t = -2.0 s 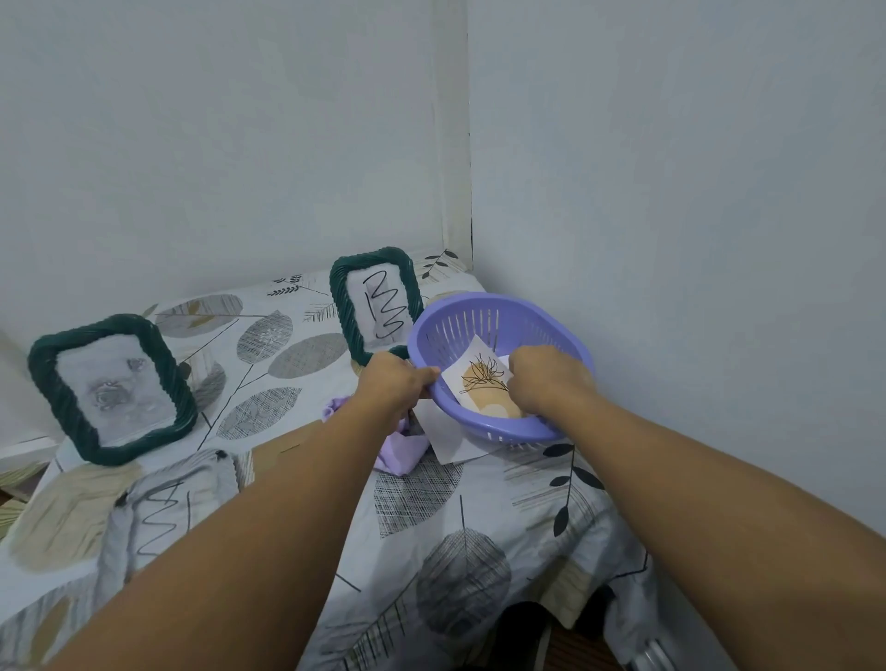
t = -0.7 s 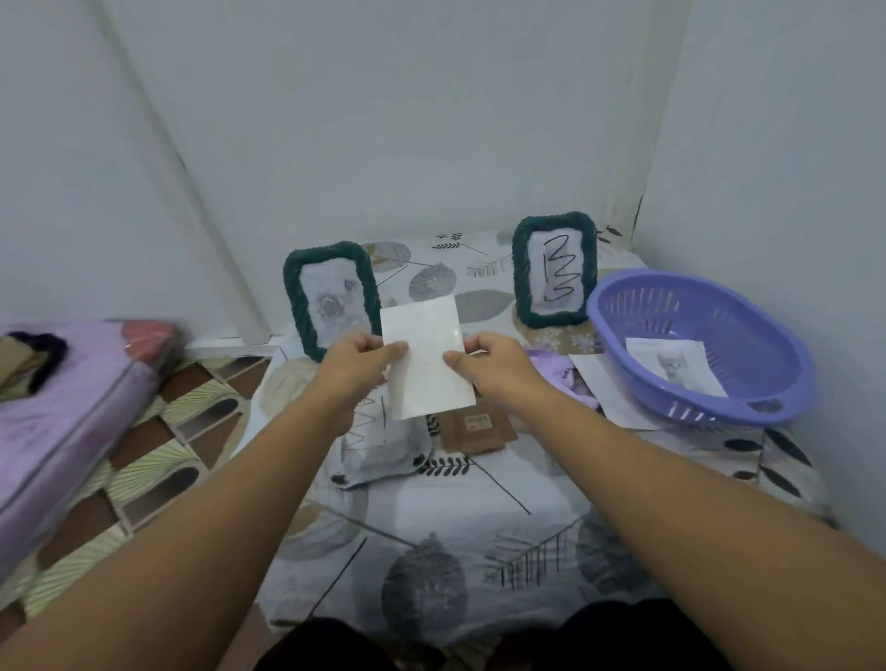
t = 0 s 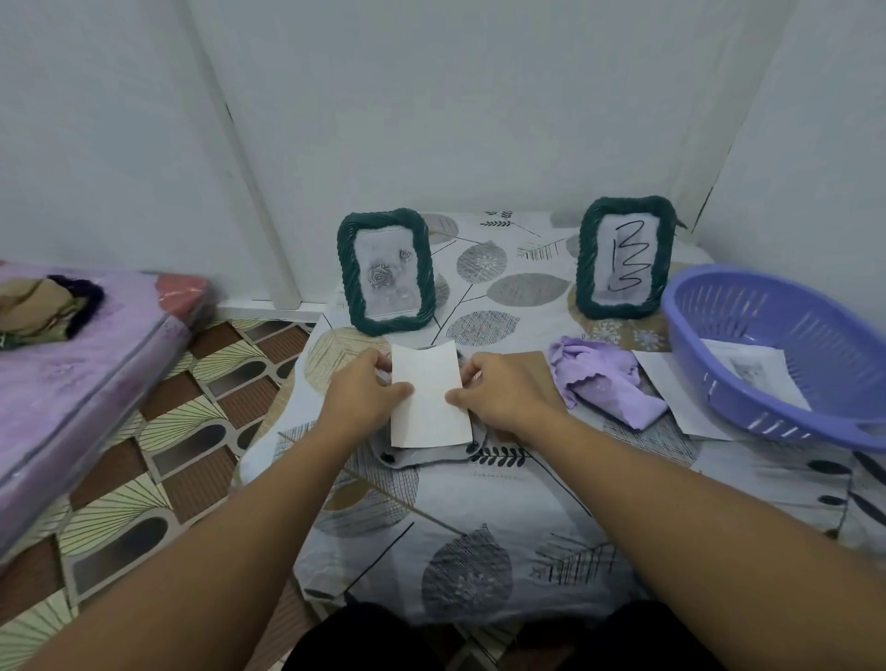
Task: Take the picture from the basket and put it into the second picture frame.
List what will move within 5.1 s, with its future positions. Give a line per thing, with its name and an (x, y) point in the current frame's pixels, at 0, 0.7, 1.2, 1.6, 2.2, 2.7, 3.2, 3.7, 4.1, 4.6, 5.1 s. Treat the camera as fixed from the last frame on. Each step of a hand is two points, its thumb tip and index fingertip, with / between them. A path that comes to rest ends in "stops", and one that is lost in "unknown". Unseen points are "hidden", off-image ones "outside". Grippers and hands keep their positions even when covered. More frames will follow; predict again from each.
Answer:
brown frame backing board: (526, 385) (526, 385) (526, 385) (526, 385) (526, 385) (526, 385) (521, 397) (519, 358) (448, 360) (421, 389) (425, 398)
left hand: (409, 380)/(393, 368) (412, 393)/(385, 374) (415, 392)/(393, 372) (415, 392)/(393, 374) (379, 377)/(364, 373) (379, 391)/(368, 391) (380, 389)/(369, 391) (383, 389)/(369, 391) (404, 349)/(406, 368) (390, 389)/(384, 397) (396, 400)/(386, 410)
right hand: (449, 395)/(464, 389) (448, 401)/(453, 381) (446, 406)/(452, 381) (442, 405)/(449, 370) (468, 359)/(478, 360) (494, 394)/(541, 365) (497, 399)/(553, 357) (498, 363)/(541, 334) (416, 355)/(463, 332) (448, 389)/(447, 374) (453, 388)/(447, 377)

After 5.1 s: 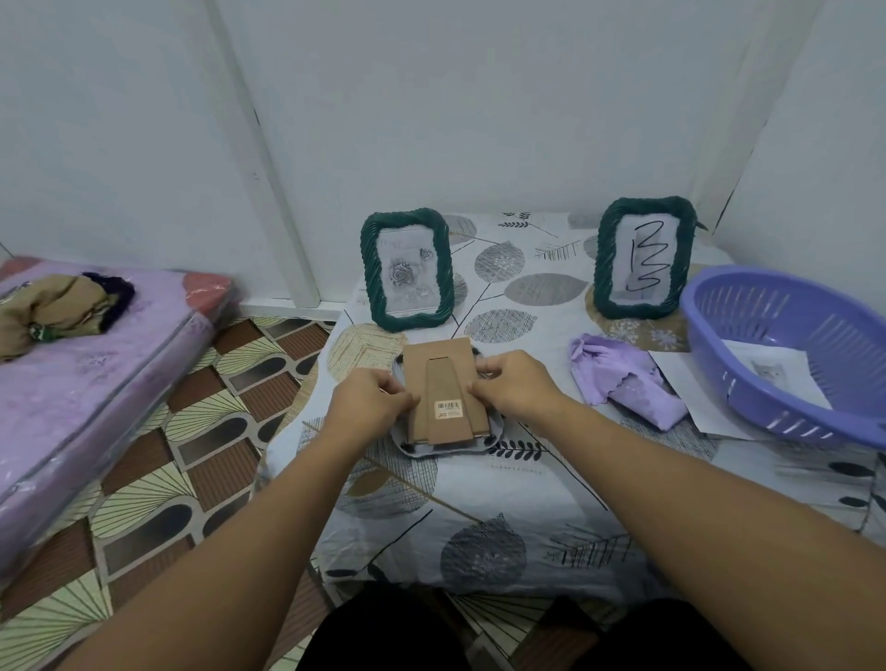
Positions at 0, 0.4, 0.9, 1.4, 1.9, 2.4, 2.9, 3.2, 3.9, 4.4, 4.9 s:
left hand: (416, 393)/(406, 402) (417, 396)/(406, 404) (424, 403)/(407, 381) (420, 375)/(402, 375) (426, 382)/(396, 357) (426, 382)/(398, 353) (424, 381)/(396, 357) (423, 384)/(399, 358) (423, 383)/(405, 355) (427, 383)/(401, 362) (425, 382)/(400, 361)
right hand: (472, 383)/(465, 372) (470, 388)/(463, 382) (469, 393)/(468, 386) (470, 394)/(477, 391) (462, 385)/(477, 352) stops

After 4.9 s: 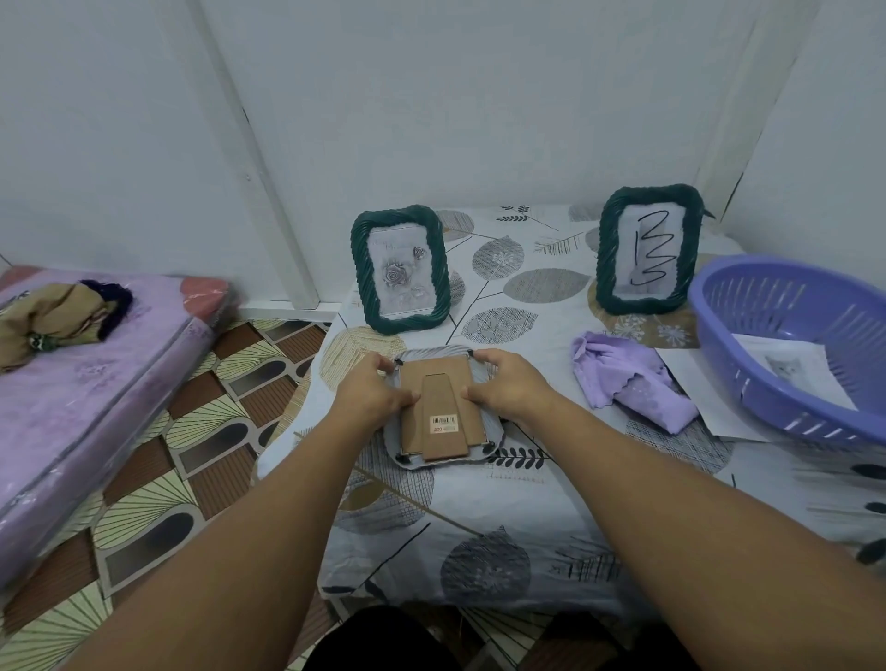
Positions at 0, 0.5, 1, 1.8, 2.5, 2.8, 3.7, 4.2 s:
left hand: (420, 388)/(395, 366) (420, 388)/(396, 367) (419, 388)/(396, 365) (416, 424)/(414, 421) (414, 456)/(405, 455) (413, 446)/(406, 449) (439, 426)/(435, 413) (440, 428)/(434, 414)
right hand: (459, 391)/(474, 352) (464, 391)/(471, 355) (462, 387)/(467, 348) (429, 428)/(433, 399) (427, 429)/(433, 403) (427, 429)/(433, 403) (468, 445)/(463, 419) (470, 451)/(469, 429)

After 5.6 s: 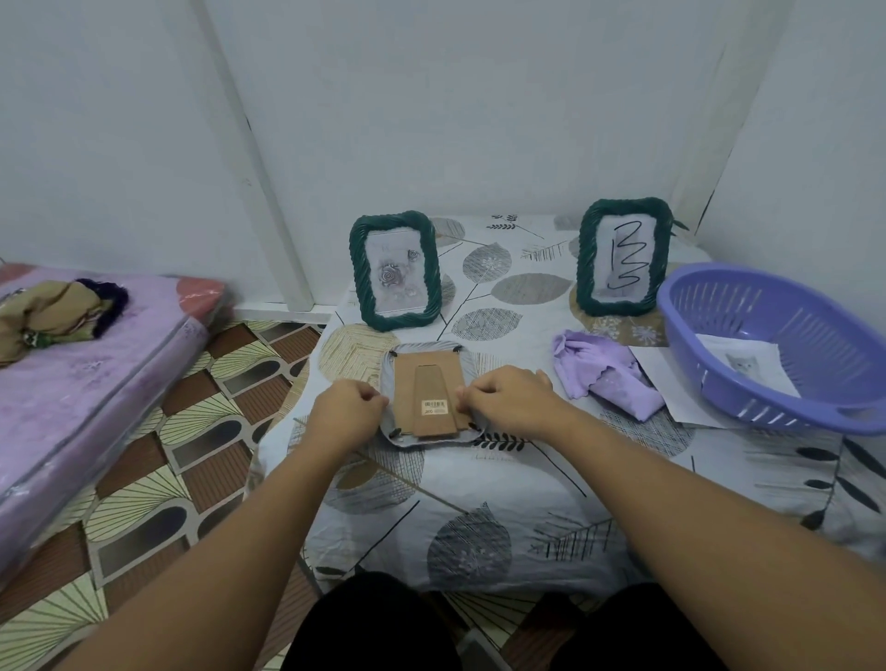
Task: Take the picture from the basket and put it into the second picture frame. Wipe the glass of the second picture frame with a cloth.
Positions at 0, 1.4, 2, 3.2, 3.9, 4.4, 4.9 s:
picture card with orange plant print: hidden (481, 364) (490, 393) stops
grey picture frame: (431, 394) (482, 369) (492, 397) stops
lilac cloth: (606, 372) (606, 372) (606, 372) (544, 339) (548, 324) (611, 328) (535, 380)
left hand: (381, 394)/(385, 404) (430, 352)/(434, 358) (453, 381)/(435, 394) (518, 311)/(519, 315) (537, 272)/(546, 285) (468, 324)/(455, 333) (450, 368)/(426, 371)
right hand: (458, 380)/(468, 411) (521, 350)/(506, 340) (552, 353)/(552, 332) (549, 285)/(543, 285) (584, 275)/(542, 303) (609, 280)/(606, 280) (530, 367)/(525, 395)

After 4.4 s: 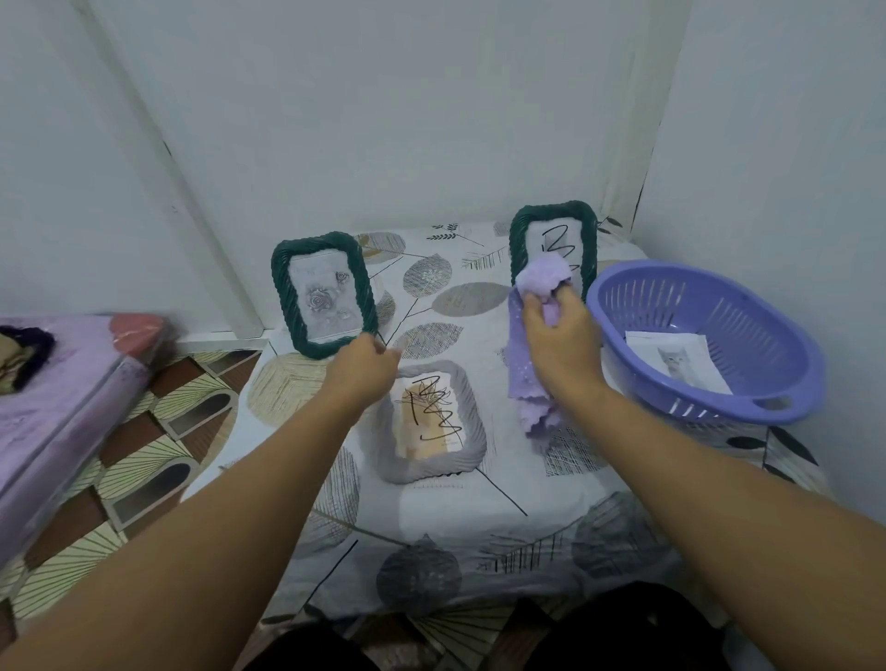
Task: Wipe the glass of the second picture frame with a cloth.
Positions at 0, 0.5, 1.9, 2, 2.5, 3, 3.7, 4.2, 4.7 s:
picture card with orange plant print: (426, 416) (426, 416) (419, 396) (418, 397) (411, 402) (416, 398) (411, 399) stops
grey picture frame: (431, 421) (431, 421) (418, 399) (418, 400) (416, 397) (416, 399) stops
lilac cloth: (536, 339) (464, 400) (445, 383) (443, 384) (427, 371) (434, 361) (419, 377) (414, 388) (413, 376)
left hand: (398, 346)/(386, 356) (385, 392)/(363, 398) (384, 383)/(389, 369) (386, 383)/(396, 369) (389, 382)/(397, 361) (385, 385)/(393, 366) stops
right hand: (529, 291)/(527, 291) (462, 385)/(458, 415) (433, 362)/(427, 348) (427, 365)/(418, 348) (413, 374)/(407, 356) (433, 363)/(416, 343) (417, 376)/(403, 373) (405, 386)/(396, 384) (411, 373)/(398, 372)

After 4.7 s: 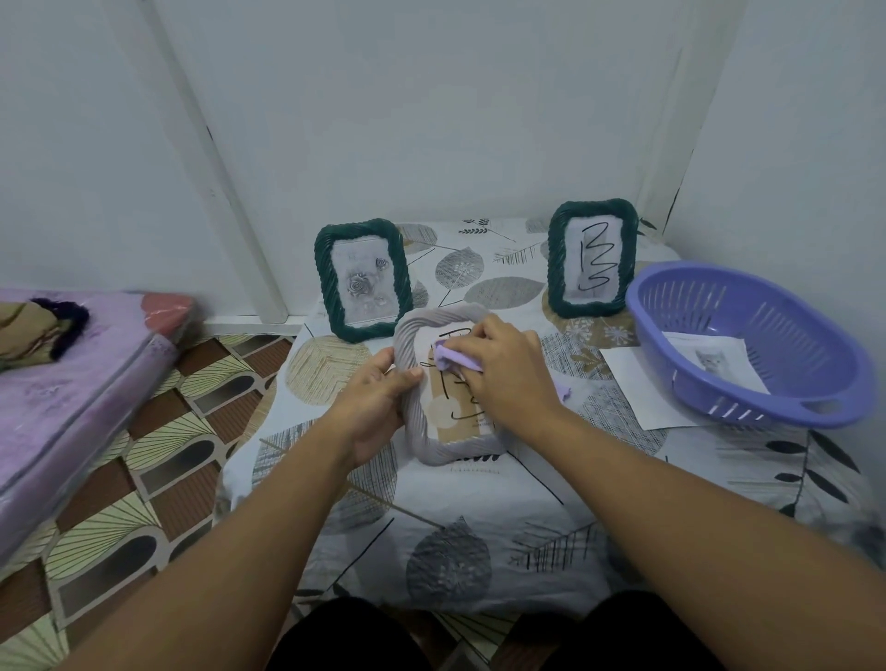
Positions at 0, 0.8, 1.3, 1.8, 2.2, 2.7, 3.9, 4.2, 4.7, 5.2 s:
lilac cloth: (461, 360) (461, 373) (464, 393) (465, 399) (465, 399) (468, 381) (470, 377) (481, 342) (468, 339) (455, 349)
right hand: (454, 359)/(441, 357) (447, 373)/(440, 369) (449, 397)/(442, 387) (452, 406)/(445, 396) (451, 402)/(447, 392) (452, 384)/(449, 379) (459, 379)/(450, 364) (469, 338)/(463, 330) (453, 336)/(459, 330) (436, 346)/(444, 343)

